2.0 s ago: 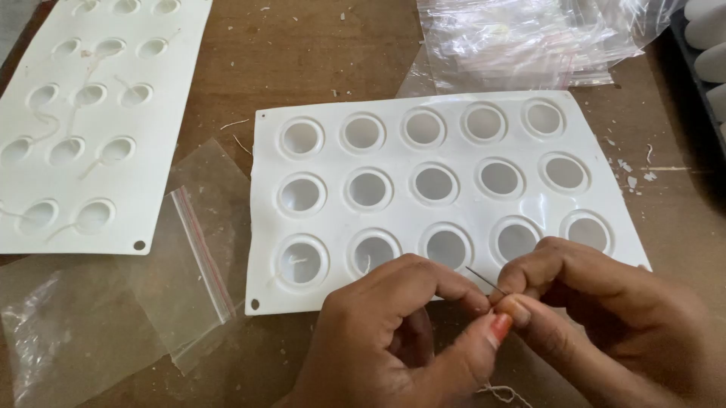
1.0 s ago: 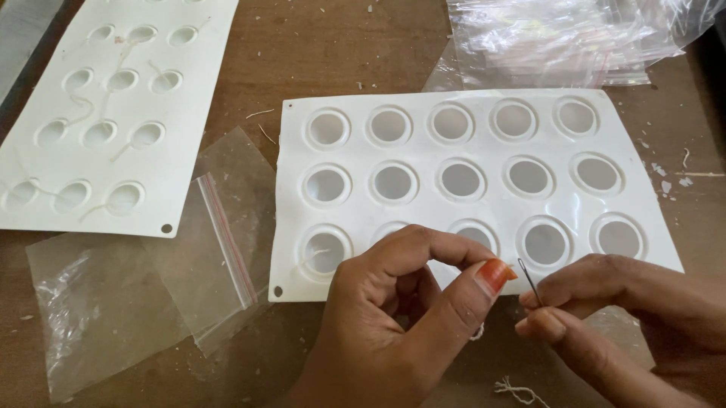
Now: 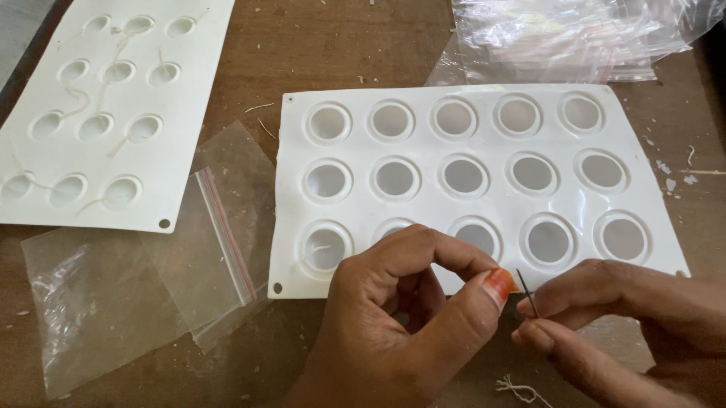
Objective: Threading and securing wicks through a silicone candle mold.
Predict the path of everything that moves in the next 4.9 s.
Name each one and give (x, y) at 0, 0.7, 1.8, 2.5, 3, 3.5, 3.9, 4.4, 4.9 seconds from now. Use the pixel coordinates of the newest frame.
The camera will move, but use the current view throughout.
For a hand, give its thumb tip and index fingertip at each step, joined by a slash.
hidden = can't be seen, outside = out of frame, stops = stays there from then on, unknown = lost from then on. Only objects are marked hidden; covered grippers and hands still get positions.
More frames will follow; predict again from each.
metal sewing needle: (529, 296) (525, 300) (520, 303) (522, 307) (528, 309) (527, 313) (528, 307) (520, 311) (523, 314)
left hand: (493, 289)/(495, 290) (492, 294)/(494, 290) (491, 294)/(491, 294) (493, 300)/(495, 295) (493, 300)/(493, 295) (501, 304)/(496, 298) (497, 308)/(495, 301) (491, 305)/(489, 300) (494, 308)/(492, 306)
right hand: (535, 338)/(541, 310) (530, 343)/(537, 312) (531, 347)/(534, 322) (529, 352)/(537, 324) (530, 349)/(541, 324) (536, 354)/(543, 332) (539, 345)/(556, 322) (534, 352)/(538, 329) (533, 354)/(540, 328)

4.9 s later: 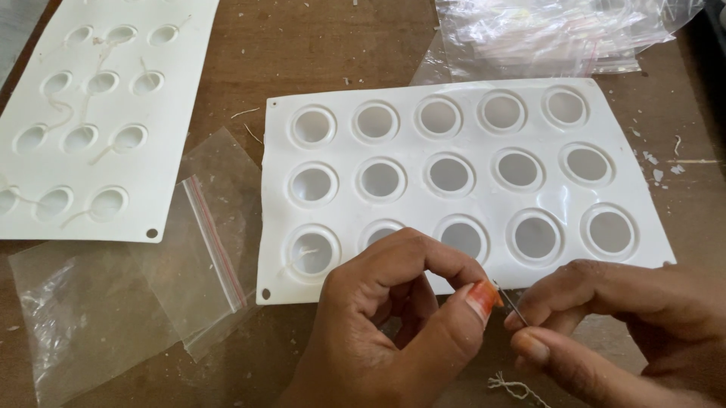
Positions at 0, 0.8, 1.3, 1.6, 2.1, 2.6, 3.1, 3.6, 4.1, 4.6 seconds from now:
metal sewing needle: (514, 308) (610, 232) (588, 254) (616, 246) (566, 275) (615, 232) (523, 262) (518, 284) (519, 288) (520, 289)
short white cotton wick: (497, 288) (524, 293) (526, 299) (531, 309) (522, 306) (511, 281) (505, 280) stops
left hand: (480, 304)/(479, 302) (508, 310)/(500, 299) (511, 325)/(512, 303) (512, 325)/(514, 306) (509, 325)/(506, 306) (490, 302)/(489, 297) (485, 301)/(485, 289) (485, 297)/(488, 286) (485, 301)/(484, 289) (481, 304)/(486, 292)
right hand: (525, 348)/(531, 322) (592, 303)/(592, 279) (548, 293)/(538, 282) (590, 286)/(587, 285) (550, 314)/(544, 296) (627, 245)/(596, 271) (537, 296)/(529, 274) (527, 317)/(530, 289) (528, 328)/(529, 290) (526, 330)/(531, 299)

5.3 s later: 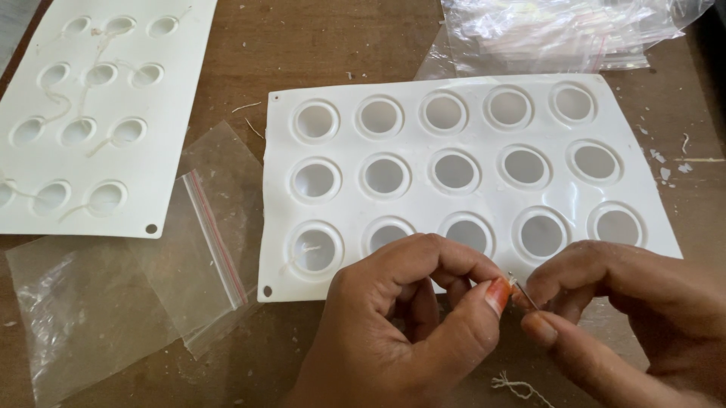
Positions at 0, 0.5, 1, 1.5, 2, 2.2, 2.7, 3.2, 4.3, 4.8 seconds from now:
metal sewing needle: (525, 295) (529, 297) (529, 295) (528, 297) (528, 295) (540, 288) (570, 267) hidden (496, 265) (489, 262)
short white cotton wick: (512, 281) (514, 285) (513, 288) (514, 289) (510, 280) (517, 284) hidden hidden (550, 308) (548, 343)
left hand: (492, 308)/(492, 295) (492, 308)/(492, 298) (487, 308)/(493, 298) (489, 308)/(493, 298) (491, 304)/(494, 295) (496, 309)/(499, 292) (510, 314)/(513, 319) (521, 341)/(510, 316) (520, 318)/(526, 310) (517, 315)/(524, 289)
right hand: (532, 333)/(538, 305) (536, 334)/(538, 301) (536, 335)/(544, 301) (535, 335)/(540, 303) (537, 335)/(540, 303) (580, 279)/(573, 269) (540, 307)/(531, 289) (534, 305)/(544, 307) (533, 327)/(539, 262) (575, 293)/(564, 287)

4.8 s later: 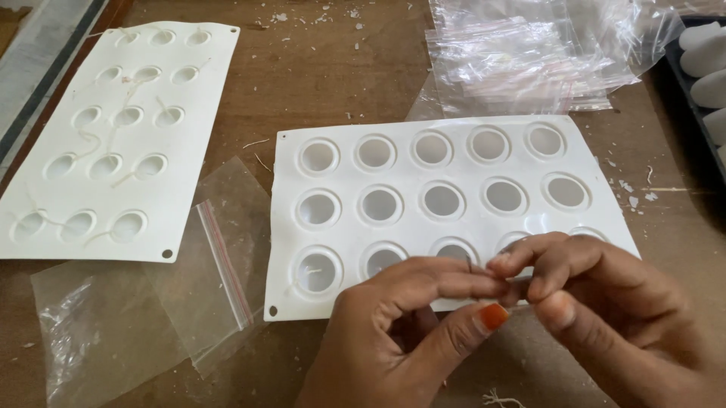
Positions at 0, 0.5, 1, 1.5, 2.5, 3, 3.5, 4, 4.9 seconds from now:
metal sewing needle: (470, 270) (488, 285) (462, 285) (467, 290) (477, 301) (489, 298) (495, 306) (498, 309) (499, 313)
short white cotton wick: (517, 335) (512, 369) (525, 315) (522, 320) (516, 330) (527, 290) (521, 297) (518, 301) (514, 303)
left hand: (492, 313)/(500, 293) (511, 338)/(520, 310) (490, 318)/(482, 297) (502, 325)/(486, 304) (495, 330)/(467, 332) (489, 318)/(448, 287) (490, 326)/(459, 294) (493, 330)/(462, 301) (495, 334)/(465, 313)
right hand: (549, 298)/(541, 294) (524, 321)/(515, 263) (514, 329)/(509, 297) (491, 355)/(492, 271) (518, 331)/(534, 316) (542, 300)/(550, 285) (533, 306)/(538, 304) (525, 313)/(539, 305) (523, 317)/(527, 308)

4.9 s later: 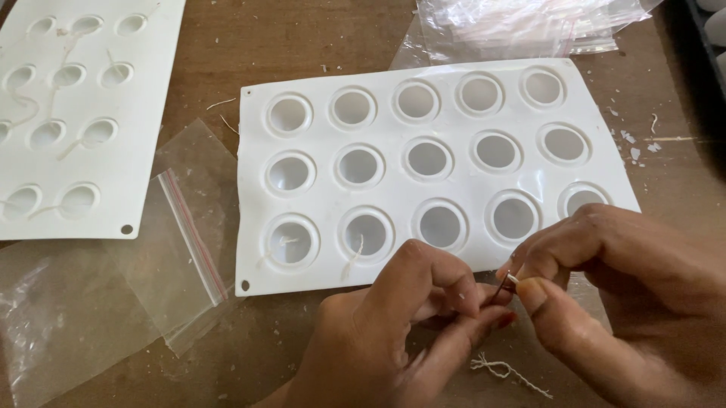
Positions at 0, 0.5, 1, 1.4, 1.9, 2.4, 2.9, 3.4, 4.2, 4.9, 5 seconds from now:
left hand: (493, 314)/(460, 294) (495, 315)/(459, 294) (496, 315)/(458, 294) (499, 315)/(462, 298) (499, 317)/(463, 300) (499, 313)/(465, 304) stops

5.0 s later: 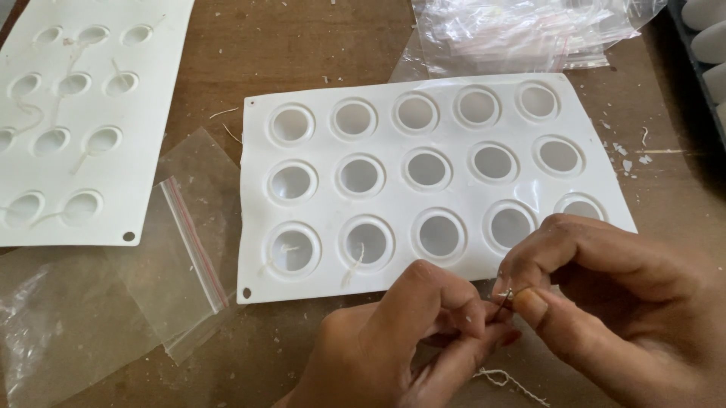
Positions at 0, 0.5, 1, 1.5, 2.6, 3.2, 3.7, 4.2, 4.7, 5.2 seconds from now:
metal sewing needle: (499, 309) (498, 309) (496, 312) (496, 311) hidden hidden (486, 299) (496, 284) (492, 288) (478, 283)
short white cotton wick: (508, 295) (507, 293) (506, 298) (506, 298) hidden (502, 296) (496, 289) (492, 277) (480, 285) (495, 279)
left hand: (489, 328)/(459, 315) (487, 323)/(461, 310) (488, 319)/(462, 318) (505, 336)/(460, 291) (468, 330)/(482, 289) (485, 322)/(470, 294) (481, 290)/(468, 279) (474, 308)/(452, 225) (478, 294)/(474, 273) (437, 270)/(444, 241)
right hand: (523, 298)/(520, 298) (521, 297)/(512, 291) (521, 297)/(509, 294) (521, 296)/(507, 290) (512, 294)/(500, 286) (492, 315)/(482, 295) (497, 297)/(479, 287) (507, 289)/(492, 274) (502, 293)/(488, 283) (502, 295)/(494, 258)

